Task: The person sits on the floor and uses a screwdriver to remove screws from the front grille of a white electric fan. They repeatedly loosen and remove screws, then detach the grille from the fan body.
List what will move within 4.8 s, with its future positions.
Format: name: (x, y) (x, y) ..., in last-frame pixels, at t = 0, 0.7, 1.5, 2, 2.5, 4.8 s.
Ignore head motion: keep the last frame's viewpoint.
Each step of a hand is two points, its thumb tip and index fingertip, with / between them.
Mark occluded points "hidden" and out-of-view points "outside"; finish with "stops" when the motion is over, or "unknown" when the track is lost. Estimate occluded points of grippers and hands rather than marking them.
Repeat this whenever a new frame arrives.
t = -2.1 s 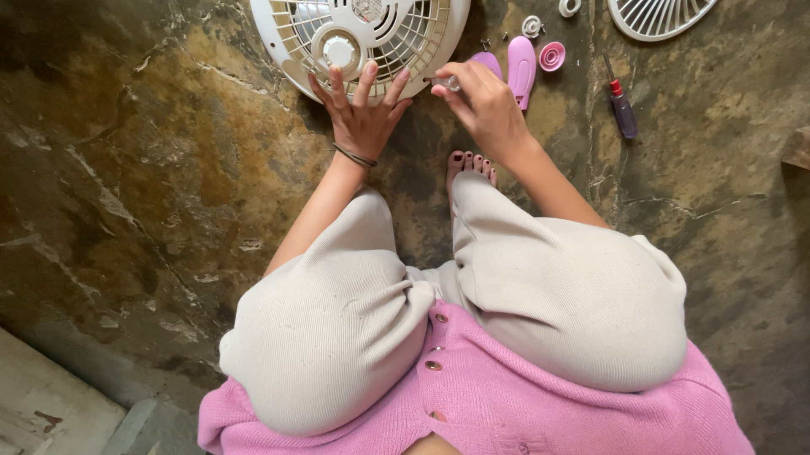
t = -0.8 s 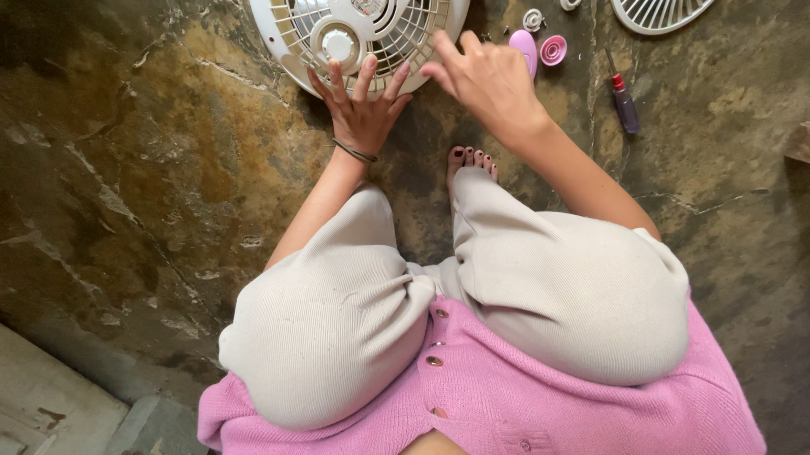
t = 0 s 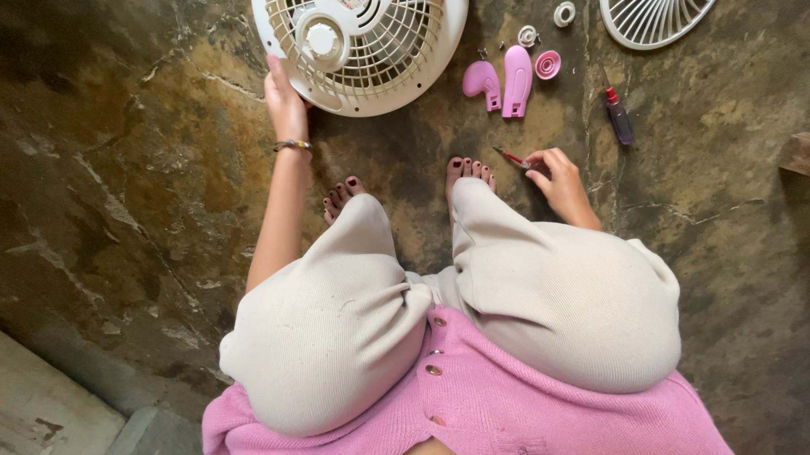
white electric fan body: (359, 28) (496, 46) (380, 23) (288, 20) (294, 35) (346, 61)
left hand: (272, 56)/(279, 63) (482, 134)/(468, 95) (338, 24)/outside (198, 36)/(201, 8) (206, 63)/(229, 41) (255, 27)/(266, 23)
right hand: (529, 174)/(531, 162) outside outside (418, 47)/(427, 30) (492, 34)/(497, 31) unknown

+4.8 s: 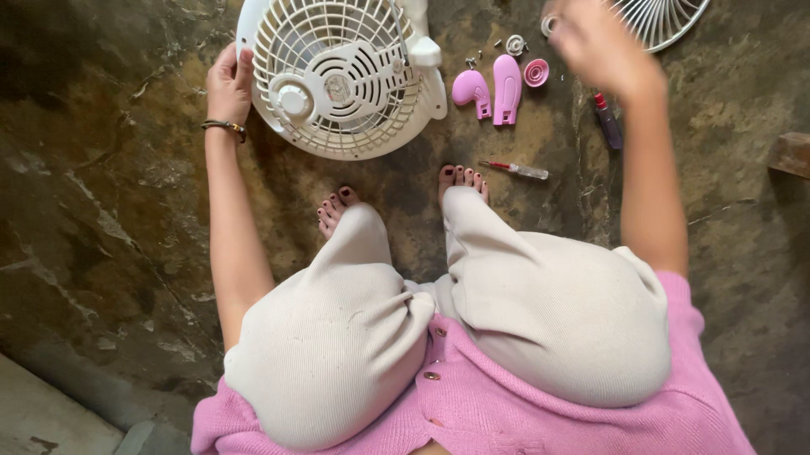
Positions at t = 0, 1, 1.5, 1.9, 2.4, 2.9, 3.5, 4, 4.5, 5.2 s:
clear-handled screwdriver with red shaft: (518, 169) (545, 120) (490, 126) (479, 121) (466, 123) (454, 121) hidden hidden hidden hidden
left hand: (248, 47)/(259, 40) (364, 117)/(422, 93) (367, 121)/(419, 99) (384, 115)/(421, 96) (384, 114)/(420, 94) (378, 111)/(423, 90) (383, 112)/(425, 85) stops

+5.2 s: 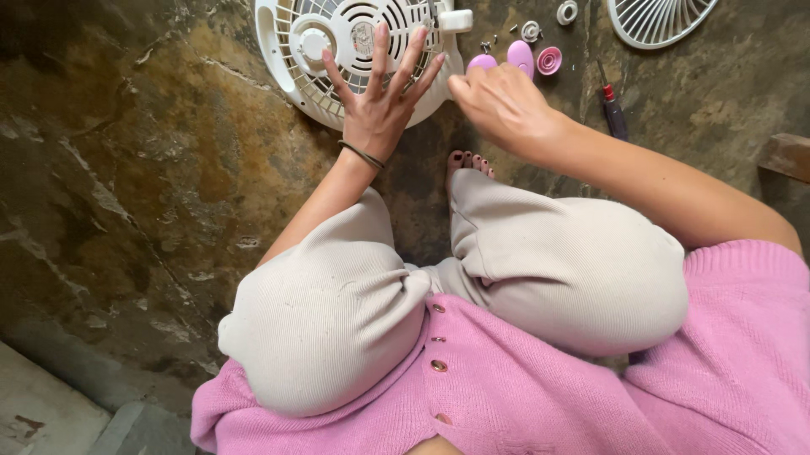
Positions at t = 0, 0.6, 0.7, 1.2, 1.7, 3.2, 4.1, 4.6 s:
clear-handled screwdriver with red shaft: hidden hidden hidden hidden (462, 89) (466, 88) (553, 114) (496, 94)
right hand: (482, 106)/(475, 94) (474, 115)/(446, 104) (459, 121)/(462, 89) (481, 110)/(451, 99) (476, 105)/(463, 97) (461, 113)/(472, 80) (565, 127)/(569, 114) (497, 99)/(508, 85)

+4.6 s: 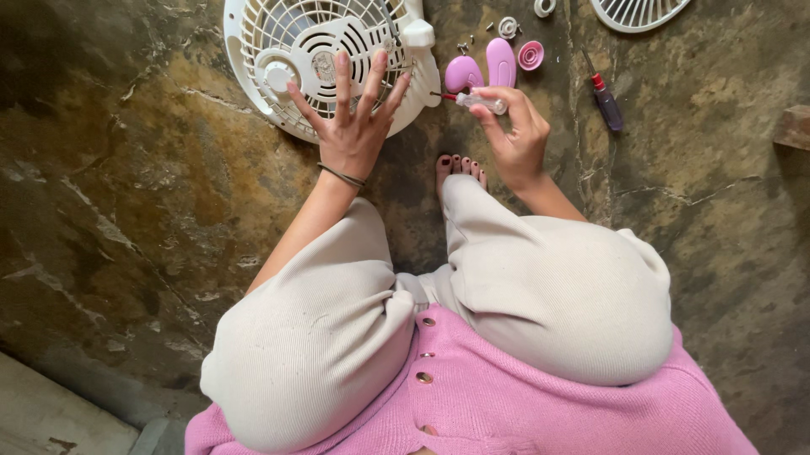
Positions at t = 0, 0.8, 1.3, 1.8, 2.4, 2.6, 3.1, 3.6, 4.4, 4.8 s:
clear-handled screwdriver with red shaft: (472, 101) (436, 109) (432, 108) (434, 107) (436, 107) (434, 109) (431, 114) hidden hidden (534, 100)
left hand: (371, 94)/(403, 71) (369, 96)/(404, 71) (371, 98)/(404, 71) (370, 98)/(405, 71) (378, 99)/(405, 72) (379, 99)/(406, 71) (371, 96)/(405, 71) (375, 99)/(404, 70) (376, 99)/(403, 72) (391, 124)/(379, 83)
right hand: (474, 105)/(484, 91) (437, 115)/(442, 97) (432, 120)/(450, 102) (453, 119)/(443, 109) (437, 112)/(466, 109) (450, 121)/(450, 110) (445, 120)/(455, 110) (452, 128)/(444, 118) (442, 135)/(443, 118) (563, 123)/(561, 111)

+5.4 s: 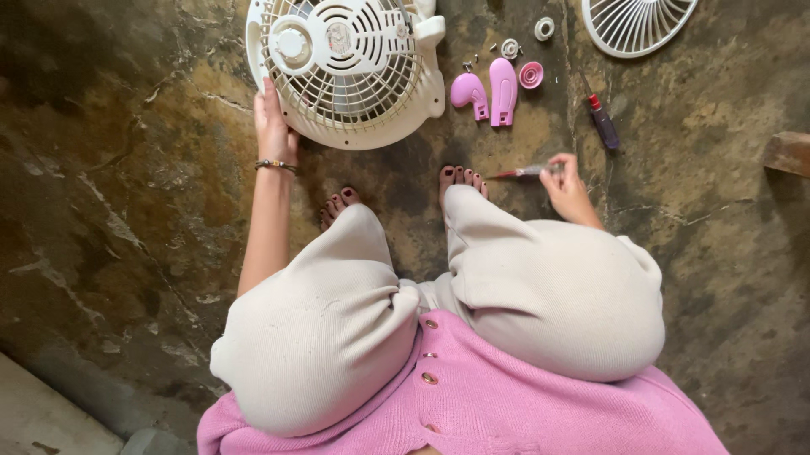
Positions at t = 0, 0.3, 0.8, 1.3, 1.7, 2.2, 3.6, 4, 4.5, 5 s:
white electric fan body: (344, 57) (352, 55) (451, 56) (386, 46) (251, 38) (228, 49) (330, 56) (276, 62) (336, 63) (336, 67)
clear-handled screwdriver with red shaft: (525, 172) (509, 146) (509, 146) (509, 146) (509, 146) (509, 146) (509, 146) (509, 146) (514, 147) (524, 142)
left hand: (266, 78)/(276, 77) (285, 70)/(266, 56) (473, 134)/(468, 83) (356, 51)/outside (145, 26)/(158, 1) (136, 67)/(159, 36) (260, 64)/(248, 26) (194, 76)/(213, 51) (259, 77)/(255, 59) (281, 93)/(237, 69)
right hand: (543, 169)/(548, 156) (488, 78)/(473, 69) (519, 57)/(493, 51) (526, 31)/(505, 21) (442, 79)/(436, 75) (411, 80)/(399, 75) (505, 29)/(493, 18) (516, 141)/(520, 134) (530, 134)/(546, 142) (542, 128)/(553, 125)

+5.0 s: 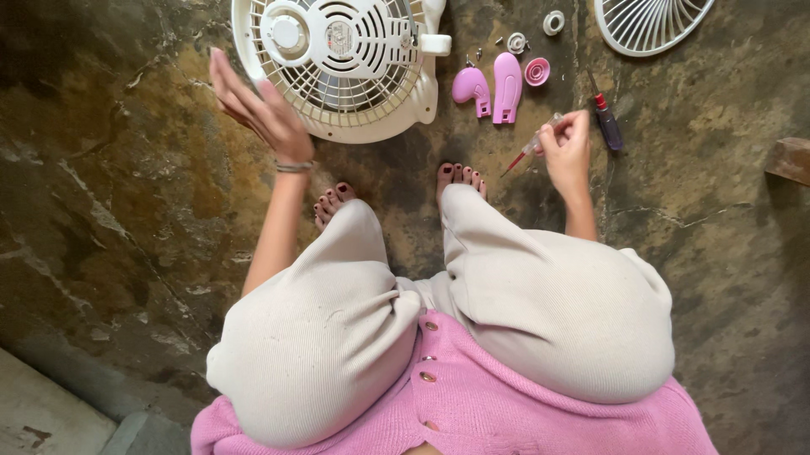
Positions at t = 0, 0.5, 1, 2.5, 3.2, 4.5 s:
clear-handled screwdriver with red shaft: (532, 145) (506, 105) (465, 118) (417, 124) (412, 126) hidden
left hand: (274, 80)/(226, 51) (405, 115)/(415, 92) (408, 115)/(414, 91) (401, 106)/(411, 81) stops
right hand: (546, 125)/(556, 123) (524, 112)/(528, 100) (476, 123)/(489, 106) (435, 123)/(439, 107) (427, 118)/(447, 117) (456, 128)/(454, 120)

